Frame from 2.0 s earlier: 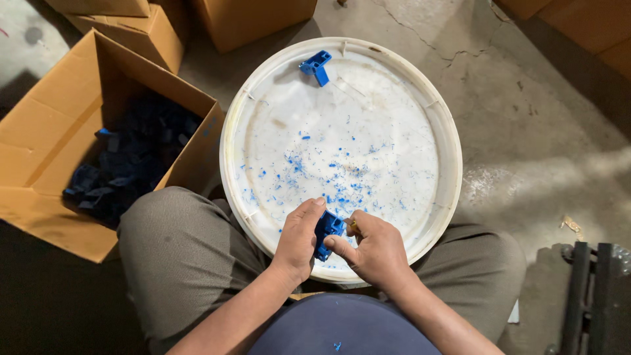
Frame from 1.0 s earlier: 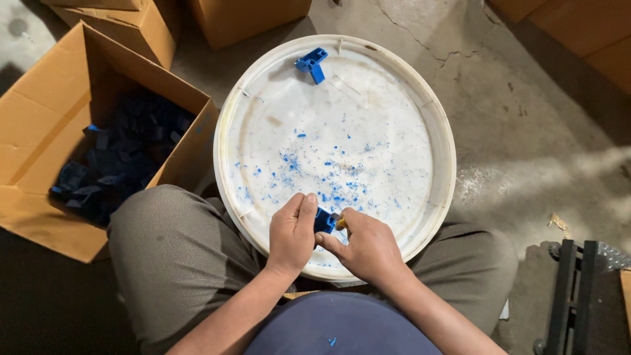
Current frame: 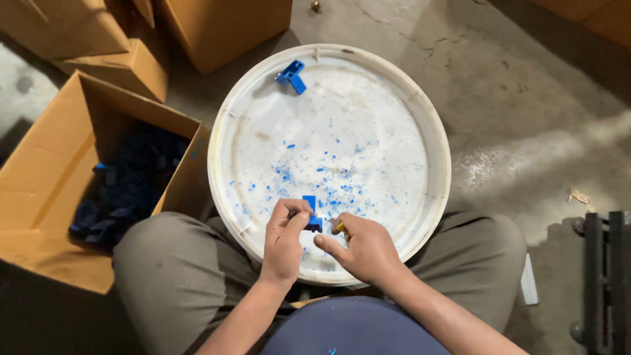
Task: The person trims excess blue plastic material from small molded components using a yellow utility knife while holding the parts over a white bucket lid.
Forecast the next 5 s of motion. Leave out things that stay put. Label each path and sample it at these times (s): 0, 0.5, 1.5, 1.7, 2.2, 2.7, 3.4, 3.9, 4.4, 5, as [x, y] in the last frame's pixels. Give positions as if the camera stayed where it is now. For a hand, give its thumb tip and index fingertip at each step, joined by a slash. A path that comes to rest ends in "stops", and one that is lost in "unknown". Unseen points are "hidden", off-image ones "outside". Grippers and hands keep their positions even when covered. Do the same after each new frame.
blue molded plastic part: [312, 217] [316, 219] [316, 235] [315, 236] [315, 237] [314, 235] [314, 235] [313, 235] [303, 227] [305, 223]
yellow utility knife: [340, 227] [339, 233] [334, 228] [335, 228] [334, 234] [330, 243] [332, 236] [331, 243] [335, 246] [332, 236]
left hand: [305, 214]/[307, 214] [309, 226]/[310, 219] [307, 205]/[314, 225] [307, 205]/[313, 224] [308, 207]/[312, 226] [307, 206]/[309, 226] [306, 207]/[309, 226] [304, 206]/[307, 227] [285, 204]/[291, 210] [283, 209]/[285, 204]
right hand: [316, 242]/[339, 235] [314, 242]/[344, 245] [309, 266]/[339, 235] [309, 266]/[341, 235] [310, 270]/[338, 237] [307, 264]/[336, 243] [307, 264]/[337, 239] [307, 264]/[337, 246] [311, 255]/[339, 254] [311, 241]/[336, 245]

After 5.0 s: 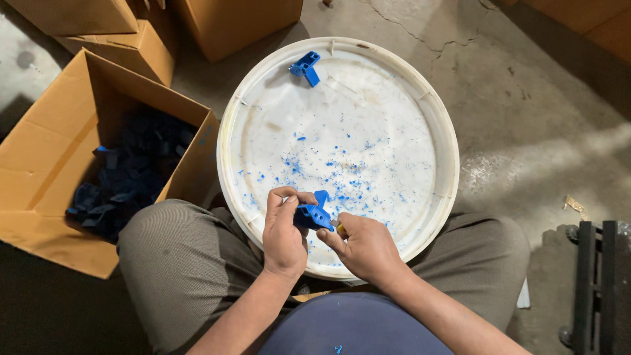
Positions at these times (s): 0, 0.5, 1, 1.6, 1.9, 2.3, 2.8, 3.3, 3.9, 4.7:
blue molded plastic part: [314, 215] [312, 212] [314, 215] [315, 216] [316, 218] [316, 217] [313, 218] [294, 219] [323, 201] [354, 182]
left hand: [291, 199]/[294, 194] [286, 194]/[295, 195] [304, 195]/[304, 198] [308, 196]/[306, 203] [309, 194]/[307, 204] [309, 194]/[308, 206] [310, 192]/[306, 207] [280, 148]/[277, 157] [305, 148]/[299, 160] [365, 172]/[348, 180]
right hand: [318, 234]/[343, 239] [320, 236]/[342, 242] [317, 242]/[339, 226] [315, 244]/[340, 229] [315, 244]/[342, 229] [315, 245]/[341, 226] [312, 242]/[332, 222] [304, 209]/[319, 188] [347, 154]/[358, 133] [358, 195]/[360, 174]

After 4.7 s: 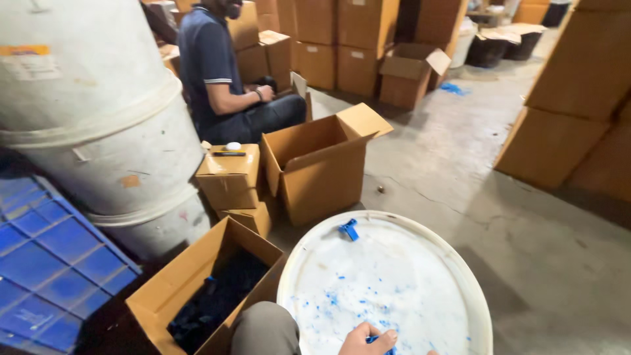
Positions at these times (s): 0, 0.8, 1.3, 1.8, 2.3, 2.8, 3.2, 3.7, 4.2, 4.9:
blue molded plastic part: [381, 343] [319, 321] [325, 323] [332, 326] [339, 329] [343, 342] stops
yellow utility knife: hidden [335, 323] [342, 320] [347, 318] [352, 315] [357, 332] [357, 336] [357, 340] [358, 337] [359, 354]
left hand: [388, 330]/[376, 342] [325, 303]/[325, 312] [340, 310]/[344, 314] unknown
right hand: [373, 353]/[371, 329] [326, 332]/[333, 319] [343, 310]/[348, 302] [347, 298]/[347, 293] [358, 323]/[354, 319] outside/[353, 335] outside/[357, 342] outside/[357, 346] outside/[360, 348] outside

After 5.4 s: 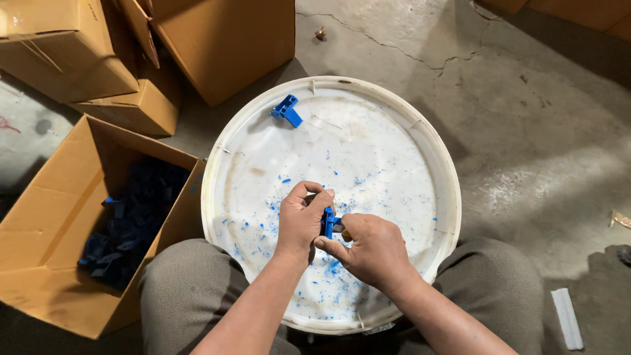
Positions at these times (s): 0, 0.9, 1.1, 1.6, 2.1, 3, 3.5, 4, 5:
blue molded plastic part: [329, 223] [326, 217] [327, 218] [327, 216] [334, 213] [326, 209] [321, 204] [319, 202] [323, 212]
yellow utility knife: [345, 232] [353, 224] [355, 215] [357, 211] [350, 220] [348, 222] [344, 219] [340, 223] [340, 218]
left hand: [331, 192]/[325, 196] [320, 186]/[323, 192] [315, 184]/[325, 204] [313, 188]/[322, 205] [320, 185]/[329, 208] [313, 183]/[320, 203] [323, 203]/[320, 205] [329, 202]/[323, 205] [315, 174]/[309, 204]
right hand: [316, 246]/[349, 239] [329, 229]/[347, 232] [336, 218]/[346, 223] [322, 235]/[352, 216] [320, 241]/[350, 224] [323, 231]/[350, 237] [318, 227]/[345, 232] [322, 226]/[347, 238] [341, 220]/[336, 219]

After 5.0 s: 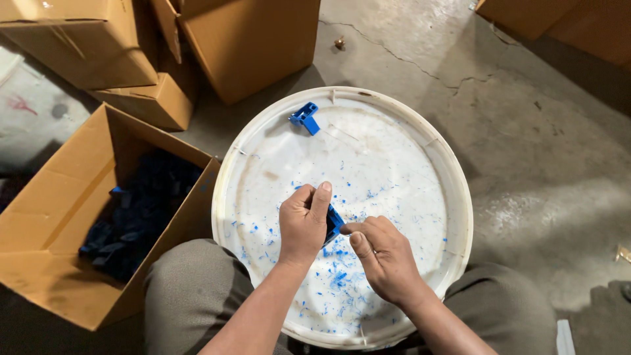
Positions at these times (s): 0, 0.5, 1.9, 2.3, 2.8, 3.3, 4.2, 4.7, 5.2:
yellow utility knife: [349, 232] [347, 232] [361, 216] [361, 227] [354, 227] [355, 231] [354, 239] [354, 240] [350, 247]
left hand: [327, 184]/[319, 214] [330, 185]/[318, 213] [344, 194]/[338, 205] [344, 194]/[335, 215] [347, 198]/[335, 219] [347, 198]/[335, 220] [343, 195]/[330, 220] [342, 195]/[331, 220] [337, 194]/[328, 220]
right hand: [351, 234]/[345, 232] [344, 235]/[343, 231] [362, 222]/[356, 212] [330, 256]/[354, 224] [326, 265]/[355, 233] [325, 260]/[357, 240] [326, 256]/[358, 246] [328, 257]/[358, 246] [326, 258]/[361, 257]

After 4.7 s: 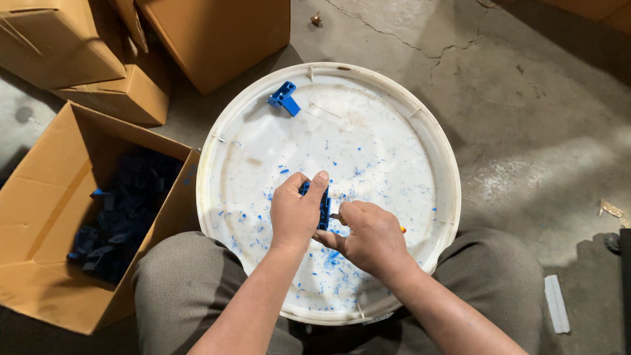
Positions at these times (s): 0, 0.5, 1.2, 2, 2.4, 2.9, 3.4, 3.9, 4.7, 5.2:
yellow utility knife: [340, 218] [337, 224] [340, 213] [347, 194] [355, 200] [332, 234] [359, 214] [337, 217] [362, 213] [342, 211]
left hand: [324, 173]/[316, 200] [320, 173]/[312, 200] [293, 171]/[302, 182] [314, 168]/[313, 190] [325, 170]/[324, 189] [321, 165]/[319, 187] [333, 176]/[325, 197] [321, 165]/[319, 184] [334, 178]/[327, 197] [330, 172]/[325, 192]
right hand: [315, 236]/[344, 223] [314, 238]/[348, 234] [318, 216]/[342, 227] [348, 193]/[347, 196] [343, 196]/[347, 200] [335, 227]/[340, 229] [337, 216]/[350, 210] [332, 218]/[338, 219] [336, 214]/[349, 210] [336, 215]/[344, 216]

